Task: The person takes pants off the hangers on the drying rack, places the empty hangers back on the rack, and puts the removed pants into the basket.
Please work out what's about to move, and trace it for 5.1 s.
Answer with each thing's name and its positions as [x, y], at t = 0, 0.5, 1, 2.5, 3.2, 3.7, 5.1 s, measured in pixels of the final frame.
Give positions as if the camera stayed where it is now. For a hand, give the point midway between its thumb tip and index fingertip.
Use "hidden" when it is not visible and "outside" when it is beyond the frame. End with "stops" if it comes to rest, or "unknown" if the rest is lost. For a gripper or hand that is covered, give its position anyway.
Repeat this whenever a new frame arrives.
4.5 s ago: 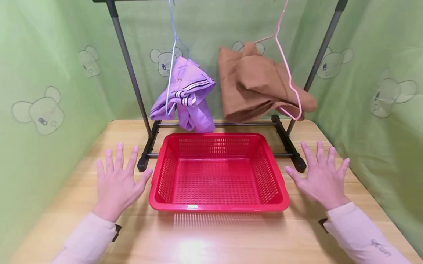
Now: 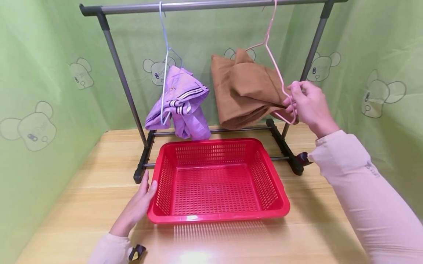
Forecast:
right hand: [298, 87] [294, 85] [290, 84] [290, 84] [290, 83] [289, 83] [294, 78]

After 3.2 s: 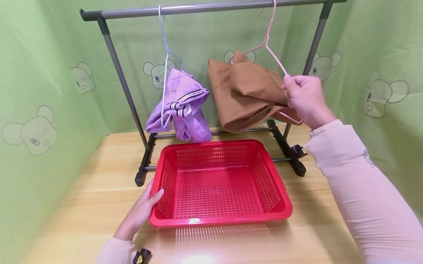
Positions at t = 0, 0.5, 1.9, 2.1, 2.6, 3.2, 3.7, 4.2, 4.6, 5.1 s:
pink wire hanger: [266, 45] [266, 45] [270, 43] [270, 43] [270, 39] [272, 36] [274, 35] [277, 33] stops
brown pants: [248, 93] [246, 93] [250, 89] [249, 89] [249, 87] [249, 84] [251, 84] [252, 82] stops
right hand: [291, 84] [290, 83] [294, 79] [294, 78] [294, 76] [296, 74] [298, 74] [302, 74] stops

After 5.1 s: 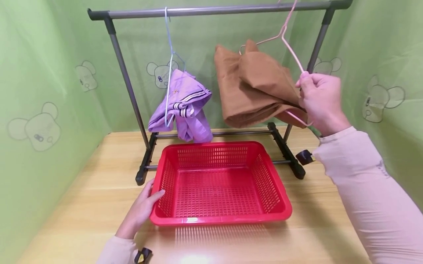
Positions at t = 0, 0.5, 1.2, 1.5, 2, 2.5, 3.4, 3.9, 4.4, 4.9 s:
pink wire hanger: [282, 37] [282, 38] [284, 43] [285, 45] [283, 49] [282, 52] [279, 57] [279, 60] [279, 63] [278, 67]
brown pants: [256, 85] [256, 86] [259, 91] [259, 92] [257, 95] [257, 98] [256, 102] [256, 105] [256, 108] [255, 112]
right hand: [305, 80] [307, 82] [308, 87] [309, 90] [308, 94] [308, 97] [305, 102] [306, 104] [304, 107] [303, 111]

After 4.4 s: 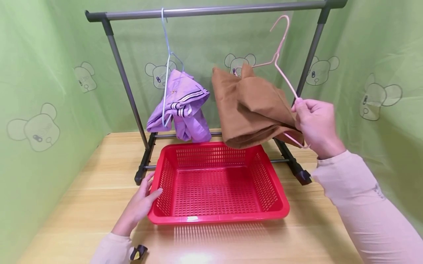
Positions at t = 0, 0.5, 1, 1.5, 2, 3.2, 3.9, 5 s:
pink wire hanger: [275, 63] [274, 67] [272, 72] [273, 74] [272, 78] [270, 86] stops
brown pants: [252, 108] [252, 111] [251, 115] [251, 117] [251, 120] [250, 129] stops
left hand: [169, 179] [169, 179] [169, 179] [169, 179] [169, 179] [170, 164] [187, 154] [215, 144]
right hand: [300, 106] [299, 110] [298, 114] [298, 117] [298, 120] [297, 128] stops

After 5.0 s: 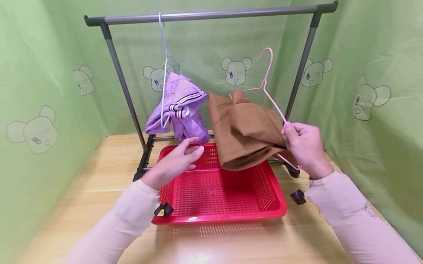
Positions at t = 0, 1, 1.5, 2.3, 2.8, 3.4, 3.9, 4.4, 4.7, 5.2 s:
left hand: [212, 144] [227, 134] [230, 127] [237, 122] [240, 120] [247, 123] [246, 124] stops

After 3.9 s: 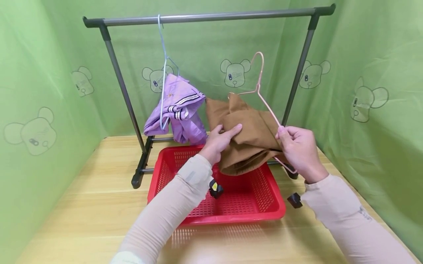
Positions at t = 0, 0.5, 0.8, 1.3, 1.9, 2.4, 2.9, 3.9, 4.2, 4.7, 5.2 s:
left hand: [245, 125] [244, 126] [246, 129] [243, 128] [254, 131] [253, 132] [252, 131] [251, 131] [251, 129] [251, 128] [249, 126]
right hand: [286, 133] [286, 133] [286, 133] [284, 134] [285, 134] [285, 134] [285, 135] [286, 134] [289, 142] stops

